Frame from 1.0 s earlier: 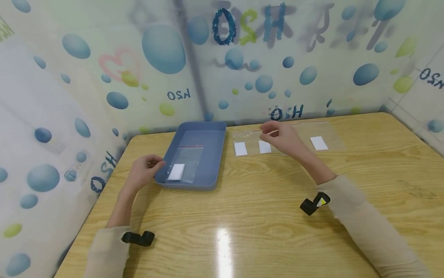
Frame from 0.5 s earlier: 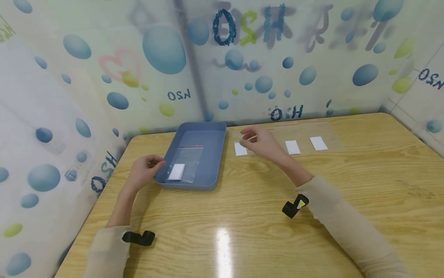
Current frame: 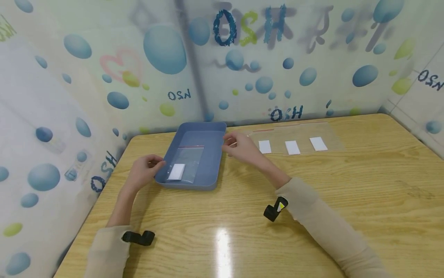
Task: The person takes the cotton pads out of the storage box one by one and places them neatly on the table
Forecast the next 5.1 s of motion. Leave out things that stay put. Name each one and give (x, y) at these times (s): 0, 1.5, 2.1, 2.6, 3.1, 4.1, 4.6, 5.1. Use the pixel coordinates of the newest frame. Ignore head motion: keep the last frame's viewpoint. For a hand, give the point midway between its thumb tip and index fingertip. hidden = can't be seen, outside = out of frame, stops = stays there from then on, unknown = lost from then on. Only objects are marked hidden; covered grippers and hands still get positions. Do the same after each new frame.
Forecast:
clear zip bag with white cotton pad: (185, 164) (185, 164) (185, 163) (182, 162) (181, 164) (184, 157) (187, 153) (193, 154)
right hand: (218, 143) (195, 161) (191, 159) (187, 157) (187, 159) (186, 151) (187, 148) (192, 147)

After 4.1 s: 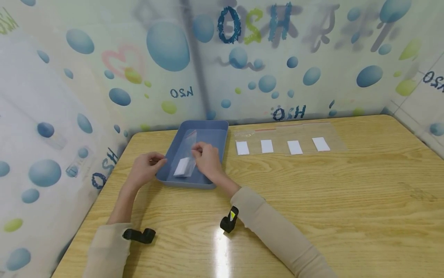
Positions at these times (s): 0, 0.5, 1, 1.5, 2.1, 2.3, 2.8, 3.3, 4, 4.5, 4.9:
clear zip bag with white cotton pad: (186, 155) (189, 152) (195, 152) (206, 150) (221, 147) (228, 146) (237, 150) (246, 161) (255, 168) (259, 172) (262, 175)
right hand: (188, 150) (189, 146) (194, 146) (206, 143) (223, 139) (229, 139) (240, 143) (247, 154) (258, 162) (267, 165) (271, 167)

